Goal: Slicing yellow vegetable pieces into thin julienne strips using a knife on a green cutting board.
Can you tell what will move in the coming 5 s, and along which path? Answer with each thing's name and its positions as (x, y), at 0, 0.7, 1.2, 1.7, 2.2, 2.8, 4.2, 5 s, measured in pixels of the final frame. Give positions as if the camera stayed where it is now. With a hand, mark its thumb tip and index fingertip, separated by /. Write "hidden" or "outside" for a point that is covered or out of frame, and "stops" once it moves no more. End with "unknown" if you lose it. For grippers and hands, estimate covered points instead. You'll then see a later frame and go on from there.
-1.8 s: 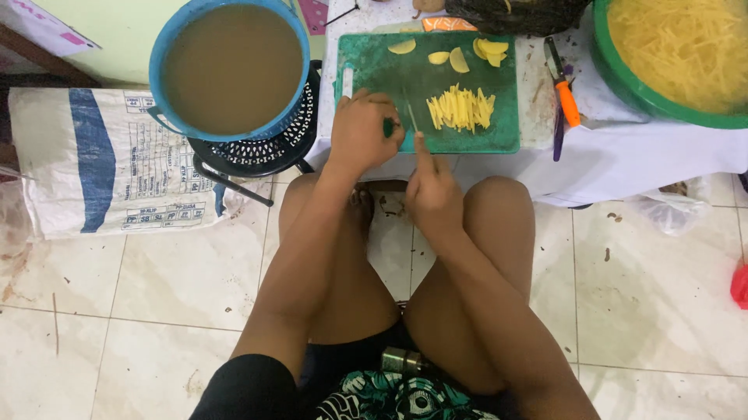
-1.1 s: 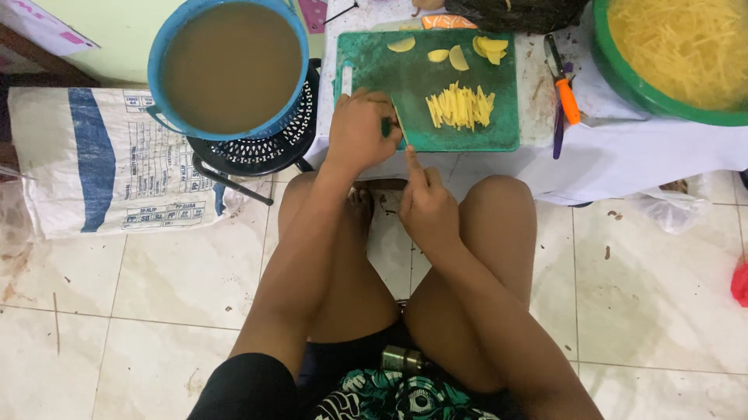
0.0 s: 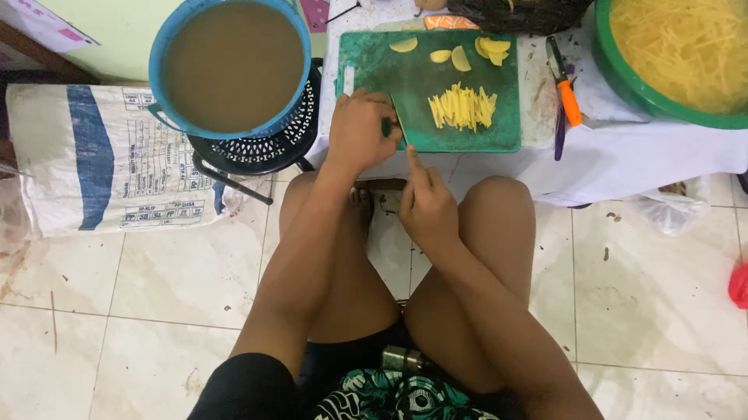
black-handled kitchen knife: (404, 136) (399, 118) (406, 135) (401, 134) (410, 129) (421, 130) (447, 126) (512, 117)
thin yellow vegetable slice: (396, 118) (396, 119) (396, 120) (397, 122) (404, 120) (415, 116) (431, 113) hidden
left hand: (395, 129)/(394, 127) (393, 128)/(392, 124) (384, 124)/(382, 122) (386, 125)/(386, 122) (386, 121)/(388, 121) (373, 111)/(375, 98) (405, 81)/(412, 69) (461, 78)/(464, 72)
right hand: (417, 181)/(411, 146) (408, 163)/(407, 124) (417, 178)/(413, 143) (415, 176)/(409, 141) (420, 167)/(418, 133) (430, 168)/(424, 137) (455, 164)/(461, 134) (544, 138)/(531, 123)

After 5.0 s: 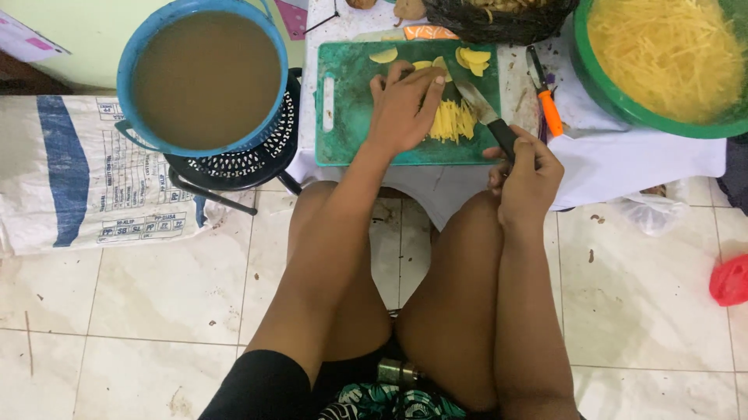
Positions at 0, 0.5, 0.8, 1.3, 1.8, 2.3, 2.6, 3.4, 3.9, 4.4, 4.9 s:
black-handled kitchen knife: (492, 121) (481, 116) (471, 114) (419, 141) (404, 158) (401, 150) (394, 150) (387, 132) (408, 137) (389, 146) (385, 134)
half-moon yellow vegetable slice: (442, 66) (441, 68) (422, 60) (400, 97) (379, 132) stops
left hand: (441, 84)/(444, 78) (431, 95)/(437, 63) (406, 90)/(422, 48) (359, 116)/(374, 105) (382, 144)/(384, 126) (377, 138)/(379, 137) stops
right hand: (524, 142)/(511, 127) (505, 131)/(495, 115) (502, 135)/(490, 114) (450, 176)/(440, 150) (415, 186)/(415, 155) (414, 190)/(409, 155) (407, 193)/(399, 157) (398, 180)/(394, 140) (416, 180)/(413, 145) (403, 191)/(392, 157) (395, 182)/(392, 143)

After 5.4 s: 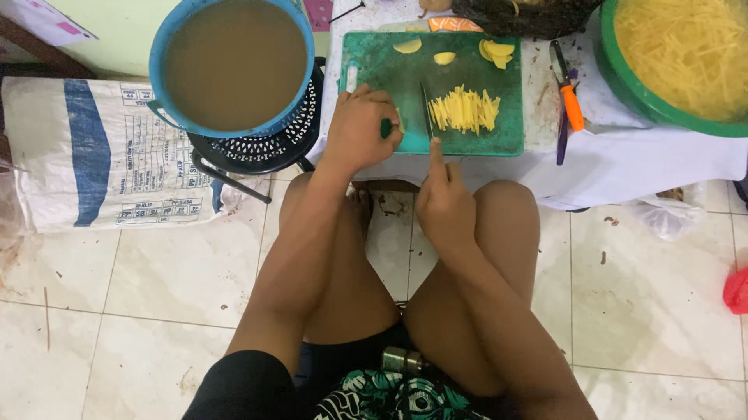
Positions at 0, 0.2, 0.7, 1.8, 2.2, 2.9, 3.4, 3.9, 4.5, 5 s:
black-handled kitchen knife: (431, 129) (411, 137) (407, 142) (407, 132) (406, 136) (410, 130) (403, 135) (402, 128) (419, 136) (426, 137)
left hand: (394, 131)/(394, 129) (396, 130)/(395, 129) (396, 132)/(396, 128) (393, 130)/(394, 128) (394, 129)/(393, 128) (394, 128)/(391, 127) (386, 127)/(386, 126) (392, 128)/(389, 128) (385, 119)/(387, 114) (387, 118)/(394, 114)
right hand: (436, 176)/(436, 139) (421, 182)/(415, 146) (415, 188)/(410, 152) (421, 175)/(413, 142) (420, 177)/(410, 143) (424, 171)/(415, 136) (419, 177)/(410, 143) (416, 171)/(408, 134) (435, 171)/(422, 141) (444, 172)/(428, 144)

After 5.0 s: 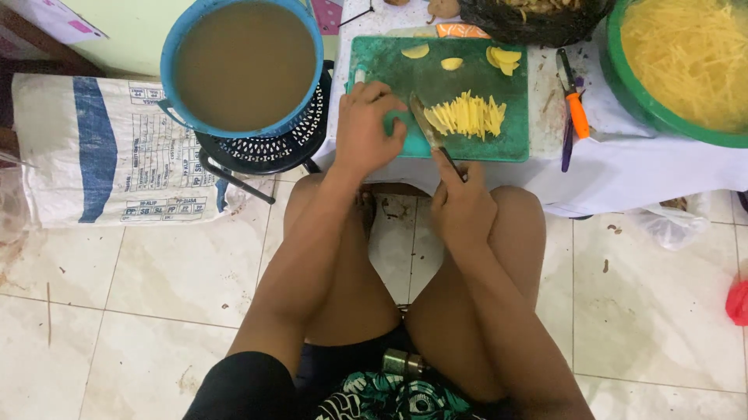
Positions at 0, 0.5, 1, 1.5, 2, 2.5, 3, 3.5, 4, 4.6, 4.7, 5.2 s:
black-handled kitchen knife: (434, 141) (453, 133) (457, 132) (454, 133) (437, 101) (429, 106) (436, 138) (443, 134) (452, 128) (465, 127) (465, 127) (448, 135)
pale yellow vegetable slice: (415, 51) (415, 51) (415, 51) (415, 51) (416, 45) (404, 52) (400, 95) (407, 109) hidden hidden hidden (404, 122)
left hand: (396, 122)/(403, 117) (449, 131)/(450, 124) (459, 123)/(457, 114) (417, 91)/(419, 75) (411, 64)/(414, 44) (410, 68)/(401, 40) (405, 100)/(407, 86) (395, 101)/(400, 89) (428, 120)/(439, 116) (447, 129)/(457, 120) (447, 128)/(457, 117) (394, 131)/(400, 125)
right hand: (451, 176)/(436, 148) (461, 177)/(452, 152) (459, 176)/(449, 150) (460, 167)/(465, 144) (446, 123)/(449, 102) (439, 136)/(442, 110) (450, 178)/(448, 147) (463, 170)/(465, 141) (463, 166)/(465, 135) (468, 164)/(476, 131) (469, 163)/(477, 129) (455, 167)/(460, 138)

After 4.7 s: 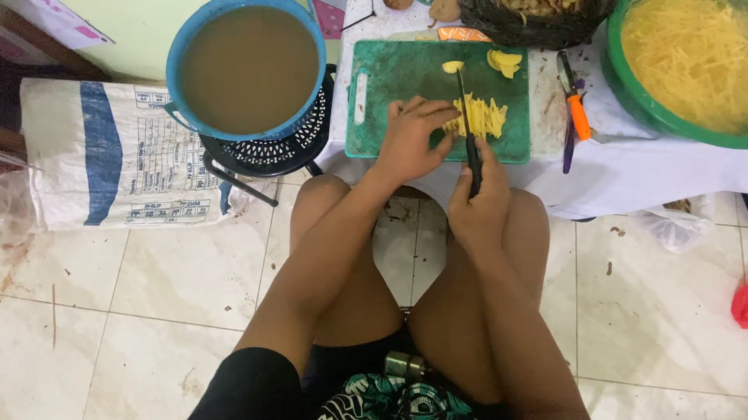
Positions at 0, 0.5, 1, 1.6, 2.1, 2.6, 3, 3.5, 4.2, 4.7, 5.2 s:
black-handled kitchen knife: (469, 131) (452, 138) (427, 148) (420, 140) (431, 133) (420, 144) (416, 138) (429, 131) (413, 144) (413, 130) (416, 144)
left hand: (450, 131)/(460, 121) (398, 134)/(404, 129) (406, 132)/(407, 132) (405, 130)/(405, 129) (403, 128)/(404, 129) (402, 131)/(402, 129) (402, 130)/(401, 129) (403, 131)/(402, 130) (401, 128)/(400, 129) (398, 131)/(398, 130) (389, 126)/(392, 126)
right hand: (473, 166)/(481, 133) (458, 170)/(463, 141) (439, 181)/(436, 150) (429, 178)/(429, 142) (437, 176)/(441, 138) (429, 181)/(426, 149) (424, 184)/(424, 147) (436, 172)/(436, 137) (422, 188)/(421, 151) (420, 170)/(421, 131) (427, 182)/(426, 149)

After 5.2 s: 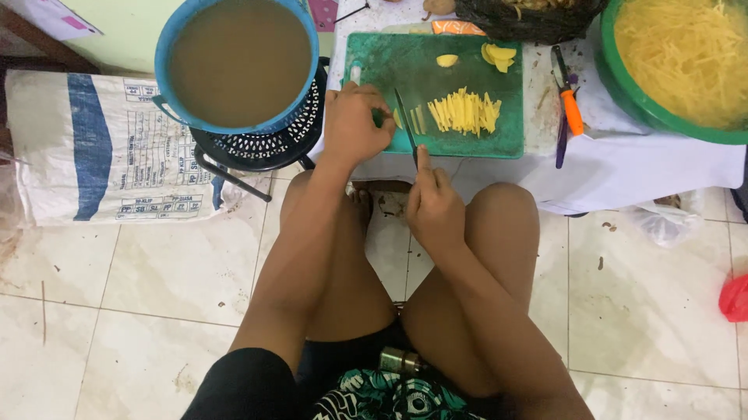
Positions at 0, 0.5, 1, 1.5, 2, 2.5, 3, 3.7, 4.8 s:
black-handled kitchen knife: (411, 139) (408, 140) (412, 127) (401, 143) (439, 141) (466, 130) (476, 125) (505, 117) (436, 141)
small yellow vegetable wedge: (446, 61) (446, 61) (446, 61) (446, 61) (446, 61) (446, 61) (446, 61) (456, 57) (398, 120)
left hand: (385, 121)/(388, 120) (390, 124)/(390, 122) (390, 125)/(390, 127) (374, 111)/(377, 104) (421, 130)/(427, 118) (422, 109)/(426, 82) (455, 114)/(472, 89) (445, 64)/(452, 53) (389, 122)/(400, 100)
right hand: (423, 177)/(421, 144) (417, 181)/(417, 144) (419, 169)/(422, 132) (415, 184)/(409, 149) (445, 186)/(439, 150) (466, 169)/(477, 139) (470, 166)/(485, 134) (494, 162)/(513, 130) (445, 168)/(442, 137)

